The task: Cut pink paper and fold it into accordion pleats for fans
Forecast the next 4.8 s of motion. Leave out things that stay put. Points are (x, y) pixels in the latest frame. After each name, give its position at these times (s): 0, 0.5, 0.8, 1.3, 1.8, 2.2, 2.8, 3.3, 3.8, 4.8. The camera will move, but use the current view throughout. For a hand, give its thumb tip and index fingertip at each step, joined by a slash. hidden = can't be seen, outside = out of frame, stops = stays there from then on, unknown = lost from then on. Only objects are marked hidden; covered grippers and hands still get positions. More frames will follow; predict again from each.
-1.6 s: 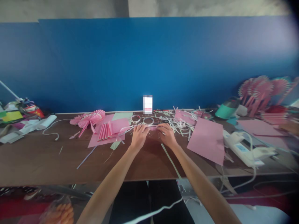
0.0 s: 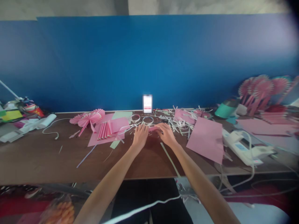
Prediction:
small pink paper sheet: (152, 129) (150, 130) (150, 131) (152, 130) (150, 133) (151, 132) (155, 123) (159, 121) (158, 122) (157, 124)
left hand: (146, 131)/(147, 130) (144, 131)/(146, 130) (149, 132)/(146, 131) (149, 131)/(150, 127) (146, 126)/(152, 121) (148, 127)/(150, 124) (149, 126)/(143, 116) (140, 126)/(143, 124) (147, 126)/(148, 129) (139, 128)/(143, 122)
right hand: (157, 130)/(154, 127) (156, 132)/(151, 129) (156, 133)/(150, 130) (158, 131)/(154, 128) (156, 120)/(152, 121) (156, 121)/(154, 122) (169, 117)/(166, 118) (173, 117)/(170, 120) (173, 118)/(170, 122) (170, 118)/(168, 119)

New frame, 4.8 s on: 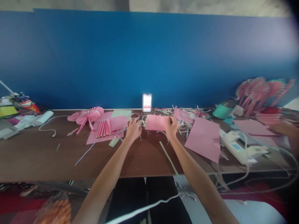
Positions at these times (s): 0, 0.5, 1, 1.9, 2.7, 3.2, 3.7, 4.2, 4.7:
small pink paper sheet: (156, 123) (157, 123) (152, 128) (150, 130) (149, 129) (150, 129) (149, 131) stops
left hand: (139, 127)/(143, 121) (140, 124)/(142, 126) (149, 126)/(151, 119) (147, 127)/(150, 126) (143, 127)/(146, 125) (143, 128)/(146, 127) (149, 127)/(149, 126) stops
right hand: (170, 118)/(167, 118) (170, 117)/(168, 118) (160, 120)/(156, 120) (153, 125)/(151, 124) (152, 126)/(152, 120) (155, 124)/(153, 125) (153, 126)/(150, 126) stops

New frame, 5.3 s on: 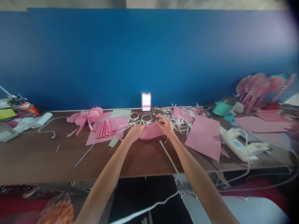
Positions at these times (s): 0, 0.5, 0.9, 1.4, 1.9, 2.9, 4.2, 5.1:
left hand: (147, 127)/(145, 129) (144, 126)/(148, 123) (148, 126)/(150, 125) (147, 126)/(151, 124) (147, 127)/(150, 123) (146, 125)/(148, 123) (144, 127)/(147, 125) (139, 125)/(144, 121)
right hand: (157, 121)/(156, 117) (157, 121)/(155, 119) (152, 125)/(152, 127) (152, 126)/(153, 126) (153, 125)/(151, 124) (154, 124)/(152, 124) (156, 123)/(153, 123) (154, 123)/(151, 121)

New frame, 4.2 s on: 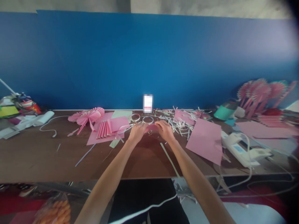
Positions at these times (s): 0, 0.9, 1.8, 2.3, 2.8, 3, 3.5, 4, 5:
right hand: (158, 125)/(154, 125) (156, 125)/(153, 123) (159, 126)/(154, 125) (157, 125)/(153, 125) (156, 125)/(153, 125) (155, 126)/(152, 125) (155, 127)/(151, 126) (154, 129)/(151, 128) (154, 130)/(152, 129)

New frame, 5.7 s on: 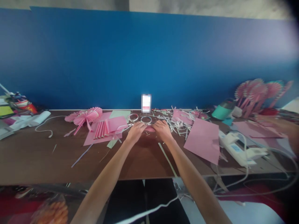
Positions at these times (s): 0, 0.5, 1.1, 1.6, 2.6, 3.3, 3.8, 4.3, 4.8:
small pink paper sheet: (149, 129) (149, 129) (148, 125) (149, 130) (147, 135) stops
left hand: (145, 129)/(148, 127) (143, 127)/(145, 128) (139, 124)/(141, 123) (145, 127)/(148, 121) (148, 132)/(145, 131) (150, 135)/(146, 131) (147, 130)/(146, 129) (149, 131)/(149, 131) (147, 130)/(147, 127)
right hand: (153, 128)/(152, 128) (155, 127)/(154, 127) (160, 123)/(156, 122) (156, 124)/(155, 124) (153, 130)/(150, 125) (153, 131)/(150, 127) (151, 131)/(150, 124) (154, 129)/(153, 121) (151, 129)/(151, 123)

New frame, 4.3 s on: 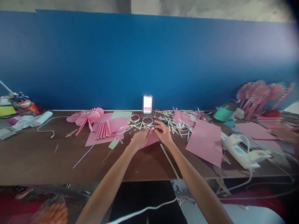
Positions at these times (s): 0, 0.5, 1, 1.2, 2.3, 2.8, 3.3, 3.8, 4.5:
right hand: (155, 129)/(155, 122) (153, 130)/(152, 124) (153, 130)/(153, 124) (153, 130)/(153, 122) (154, 130)/(152, 127) (155, 130)/(154, 130) (154, 131)/(152, 130) (154, 130)/(153, 132) (162, 125)/(160, 127)

